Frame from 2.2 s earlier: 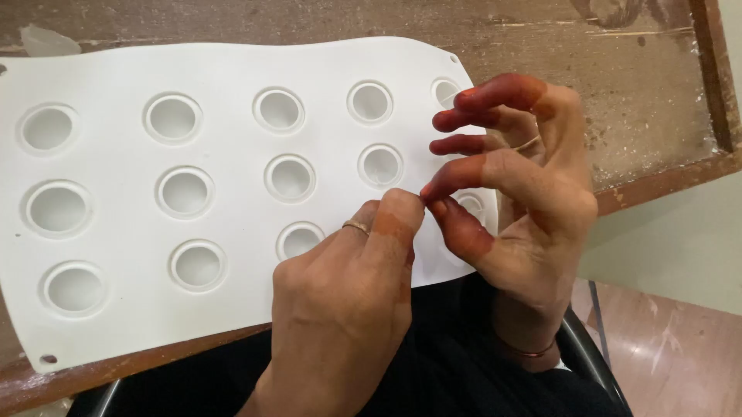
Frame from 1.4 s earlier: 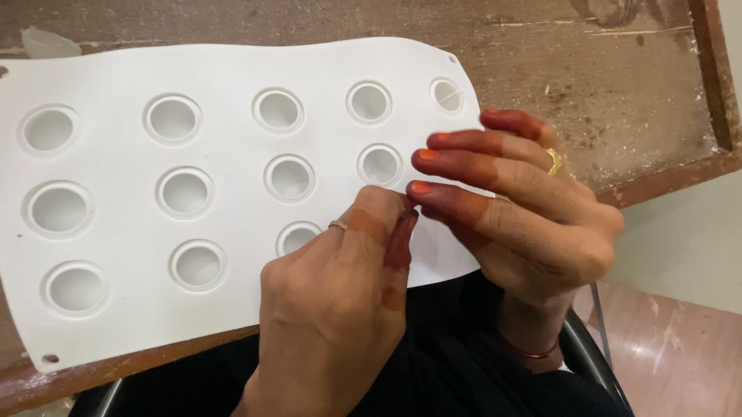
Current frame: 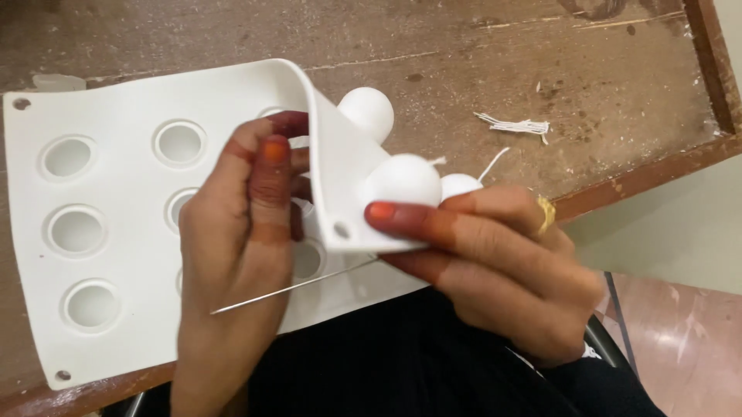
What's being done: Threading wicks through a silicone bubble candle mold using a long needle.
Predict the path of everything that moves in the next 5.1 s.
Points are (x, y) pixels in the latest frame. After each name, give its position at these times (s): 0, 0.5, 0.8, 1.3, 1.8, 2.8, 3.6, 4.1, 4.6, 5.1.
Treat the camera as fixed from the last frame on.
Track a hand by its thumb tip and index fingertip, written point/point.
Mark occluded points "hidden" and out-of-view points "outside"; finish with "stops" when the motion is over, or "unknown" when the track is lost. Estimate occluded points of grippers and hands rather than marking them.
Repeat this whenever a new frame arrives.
white silicone bubble mold: (249, 208) (253, 206) (255, 202) (256, 198) (264, 191) (261, 196) (258, 198) (255, 202) stops
long metal needle: (304, 284) (341, 380) (330, 356) (491, 246) (528, 169) (523, 197) (500, 190) (481, 189) (476, 190) (461, 182)
short white wick: hidden hidden hidden hidden (672, 190) (677, 221) (629, 208) (601, 201) (583, 201) (560, 186)
left hand: (280, 141)/(317, 130) (264, 139)/(322, 204) (333, 184)/(357, 193) (341, 186)/(364, 202) (371, 205)/(381, 203) (375, 208)/(374, 198) (376, 206)/(362, 193) (366, 207)/(355, 194) (366, 207)/(352, 188) (362, 205)/(347, 193)
right hand: (381, 254)/(402, 250) (377, 350)/(385, 334) (378, 400)/(359, 393) (565, 219)/(566, 208) (641, 166)/(629, 165) (645, 195)/(649, 188) (604, 150)/(605, 170) (552, 157)/(573, 177) (533, 162)/(566, 180) (512, 157)/(545, 177)

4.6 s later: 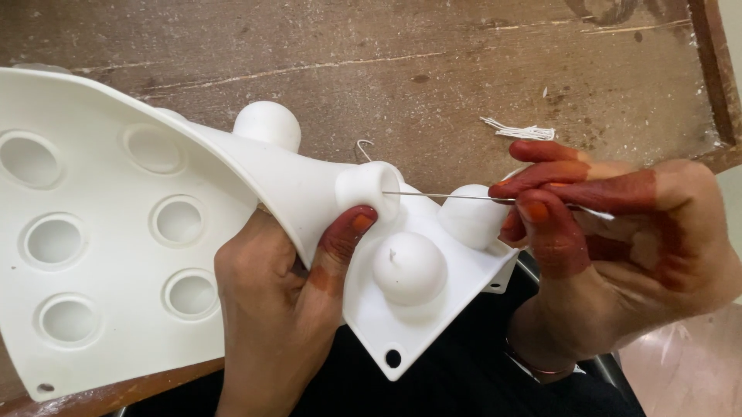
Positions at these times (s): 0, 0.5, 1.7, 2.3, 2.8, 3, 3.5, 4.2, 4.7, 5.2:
long metal needle: (487, 198) (475, 190) (490, 172) (497, 180) (490, 184) (483, 188) (467, 182) (450, 141) (444, 136) (438, 113)
short white wick: (598, 213) (578, 198) (613, 156) (629, 164) (611, 173) (603, 178) (584, 167) (537, 104) (515, 94) (487, 77)
left hand: (372, 212)/(356, 191) (368, 209)/(351, 195) (348, 208)/(356, 206) (358, 219)/(367, 206) (359, 219)/(365, 206) (357, 219)/(363, 209) (350, 215)/(361, 202) (233, 216)/(321, 230) (326, 219)/(339, 187) (351, 200)/(333, 170)
right hand: (549, 172)/(580, 191) (530, 166)/(561, 187) (544, 147)/(546, 164) (542, 151)/(571, 171) (529, 154)/(569, 171) (524, 151)/(551, 176) (500, 150)/(543, 173) (478, 101)/(515, 123) (463, 105)/(497, 111) (451, 131)/(465, 134)

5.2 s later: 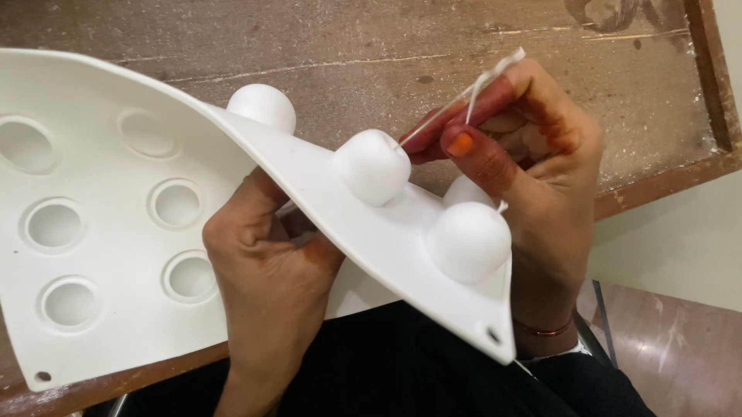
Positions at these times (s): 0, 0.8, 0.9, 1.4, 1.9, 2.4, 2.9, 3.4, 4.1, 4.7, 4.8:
white silicone bubble mold: (261, 191) (300, 200) (301, 197) (309, 186) (294, 188) (296, 194) (293, 194) (288, 194) (288, 185) stops
long metal needle: (441, 114) (375, 151) (380, 144) (425, 128) (384, 125) (397, 128) (398, 137) hidden hidden hidden hidden
left hand: (357, 197)/(339, 168) (366, 174)/(357, 172) (363, 174)/(357, 163) (356, 144)/(359, 89) (381, 104)/(361, 62) (409, 102)/(378, 83) (411, 99)/(388, 78) (391, 105)/(381, 72) (409, 85)/(383, 57) (406, 137)/(403, 98) (406, 125)/(401, 97)
right hand: (453, 130)/(466, 133) (512, 125)/(543, 83) (509, 113)/(531, 88) (506, 109)/(522, 70) (492, 111)/(508, 80) (495, 98)/(509, 74) (412, 159)/(415, 137) (403, 157)/(398, 143) (437, 103)/(435, 90) (436, 97)/(446, 86) (439, 102)/(448, 89)

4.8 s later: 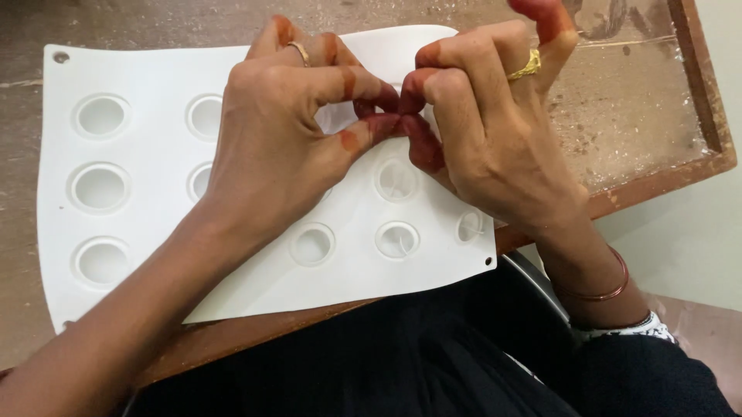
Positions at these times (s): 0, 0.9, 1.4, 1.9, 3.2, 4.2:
white silicone bubble mold: (284, 183) (291, 179) (301, 172) (291, 171) stops
long metal needle: hidden hidden hidden (398, 100) (520, 46) (612, 67)
left hand: (392, 127)/(384, 101) (387, 103)/(366, 96) (407, 104)/(393, 104) (407, 166)/(402, 67) (404, 126)/(398, 98) (401, 102)/(397, 92)
right hand: (422, 106)/(427, 93) (413, 106)/(441, 52) (414, 125)/(419, 94) (414, 100)/(420, 89) (544, 59)/(536, 38) (648, 62)/(618, 61)

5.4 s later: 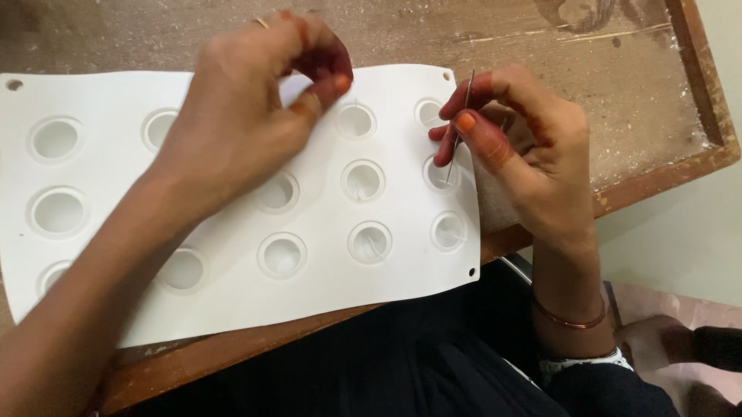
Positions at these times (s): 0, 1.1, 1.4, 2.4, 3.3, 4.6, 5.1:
long metal needle: (460, 127) (403, 164) (310, 187) hidden hidden hidden (360, 183)
short white wick: hidden hidden hidden (453, 171) (412, 172) (399, 176) (410, 180)
left hand: (336, 85)/(343, 71) (311, 208)/(330, 169) (313, 206)/(315, 198) (404, 179)/(383, 149) (380, 188)/(364, 169) (371, 189)/(369, 169) (362, 200)/(372, 158)
right hand: (462, 119)/(454, 109) (448, 151)/(445, 147) (397, 197)/(394, 177) (470, 169)/(479, 147) (452, 168)/(459, 150) (399, 176)/(413, 158) (417, 181)/(419, 166)

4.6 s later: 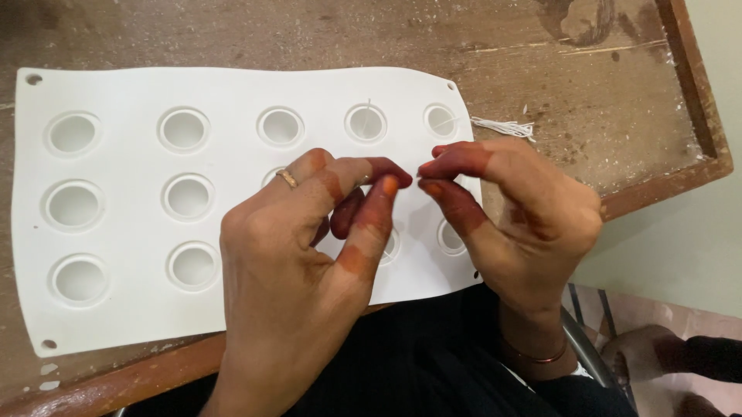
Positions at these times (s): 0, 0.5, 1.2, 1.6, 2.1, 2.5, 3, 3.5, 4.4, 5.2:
long metal needle: hidden (379, 182) (394, 196) (394, 196) (393, 196) (391, 197) (391, 196) (365, 221) (361, 232) (471, 136)
short white wick: (417, 177) (429, 182) (409, 185) (409, 186) (407, 186) (404, 187) (403, 187) (406, 195) hidden (494, 154)
left hand: (391, 190)/(389, 169) (381, 200)/(392, 157) (387, 215)/(379, 193) (393, 215)/(381, 194) (393, 214)/(380, 196) (390, 213)/(380, 195) (391, 213)/(382, 194) (383, 210)/(376, 195) (388, 221)/(373, 201) (308, 336)/(301, 243)
right hand: (417, 177)/(434, 160) (436, 183)/(438, 168) (418, 186)/(430, 179) (421, 186)/(434, 177) (419, 187)/(430, 182) (415, 190)/(427, 183) (413, 190)/(423, 180) (418, 201)/(420, 179) (385, 198)/(398, 194) (533, 144)/(524, 134)

